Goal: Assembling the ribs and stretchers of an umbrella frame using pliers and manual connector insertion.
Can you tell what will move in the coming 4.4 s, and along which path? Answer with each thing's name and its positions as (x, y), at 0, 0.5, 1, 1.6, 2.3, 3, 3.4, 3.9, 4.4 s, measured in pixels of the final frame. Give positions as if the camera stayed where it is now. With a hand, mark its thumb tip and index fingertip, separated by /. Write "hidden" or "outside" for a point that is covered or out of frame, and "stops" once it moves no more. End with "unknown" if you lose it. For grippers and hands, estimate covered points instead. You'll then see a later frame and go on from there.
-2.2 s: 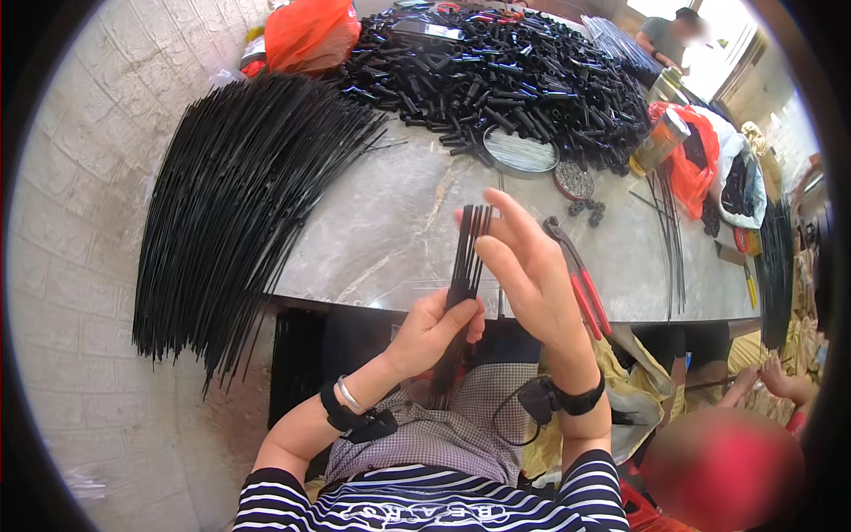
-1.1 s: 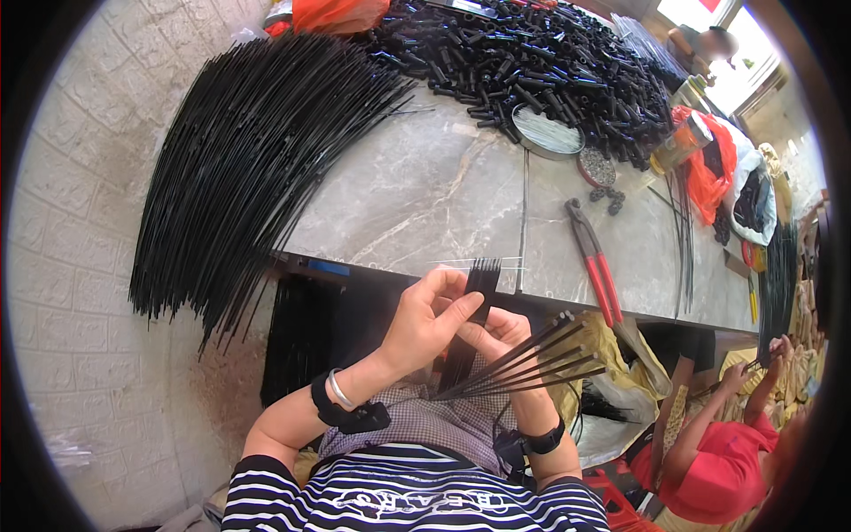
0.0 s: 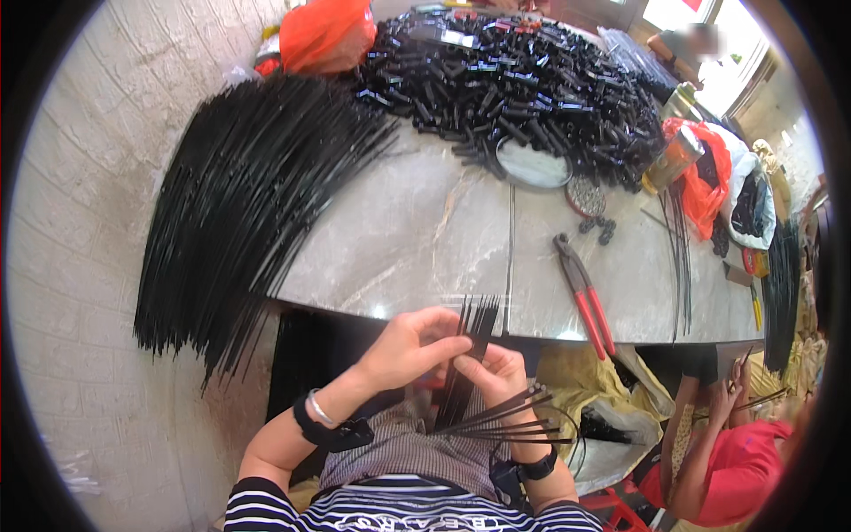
bundle of black umbrella ribs threaded with wire: (460, 375) (467, 373) (465, 375) (469, 384) (455, 388) (464, 425) (446, 422) (446, 413) (445, 411)
black plastic umbrella runner: hidden hidden hidden (462, 174) (416, 291) (437, 324) (424, 329) (428, 323) (425, 321)
left hand: (458, 342)/(460, 334) (455, 299)/(449, 282) (467, 182)/(459, 165) (457, 184)/(450, 176) (413, 294)/(426, 293) (427, 328)/(451, 324) (418, 335)/(436, 333) (424, 330)/(441, 326) (419, 328)/(436, 324)
right hand: (460, 359)/(451, 348) (464, 356)/(455, 349) (465, 359)/(457, 354) (467, 367)/(459, 359) (453, 371)/(444, 365) (466, 404)/(459, 396) (449, 403)/(443, 395) (445, 396)/(435, 390) (441, 392)/(431, 387)

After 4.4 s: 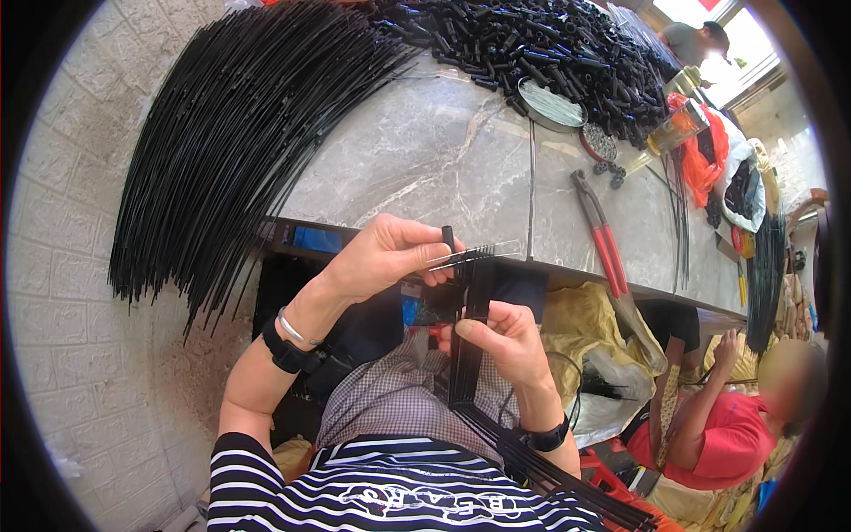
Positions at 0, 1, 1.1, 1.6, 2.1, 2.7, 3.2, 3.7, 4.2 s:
black plastic umbrella runner: (449, 243) (439, 251) (435, 253) (435, 246) (439, 248) (437, 253) (438, 256) (436, 256) (441, 262)
left hand: (444, 250)/(459, 248) (437, 272)/(451, 256) (434, 272)/(448, 258) (434, 265)/(444, 253) (439, 268)/(446, 255) (437, 272)/(446, 261) (438, 278)/(448, 266) (434, 278)/(446, 265) (438, 283)/(450, 272)
right hand: (463, 325)/(451, 320) (447, 332)/(438, 330) (444, 334)/(435, 332) (448, 321)/(439, 323) (449, 321)/(441, 327) (449, 328)/(442, 335) (449, 334)/(441, 337) stops

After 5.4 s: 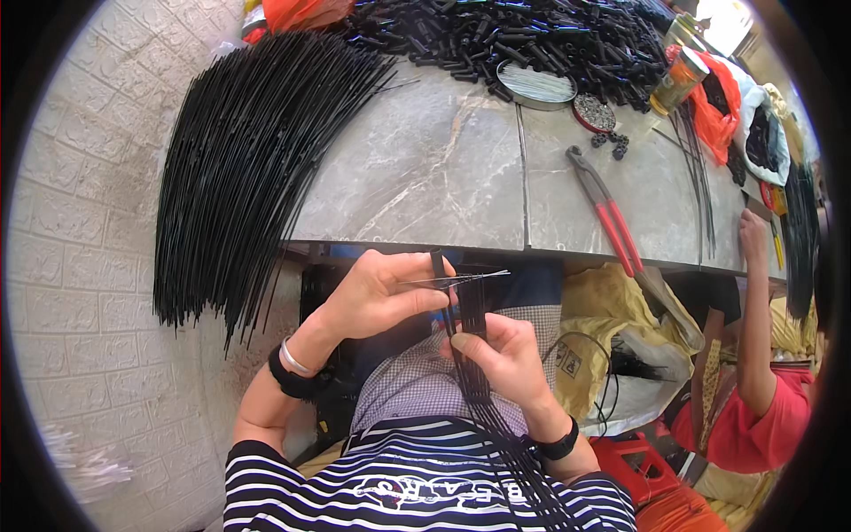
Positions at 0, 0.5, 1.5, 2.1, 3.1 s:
black plastic umbrella runner: (439, 269) (438, 269) (437, 272) (442, 269) (452, 286)
left hand: (439, 301)/(451, 274) (442, 300)/(452, 277) (439, 297)/(454, 275) (443, 296)/(453, 261) (452, 311)/(464, 284)
right hand: (456, 337)/(449, 341) (455, 342)/(450, 338) (455, 330)/(451, 327) (458, 330)/(451, 327) (473, 340)/(448, 332)

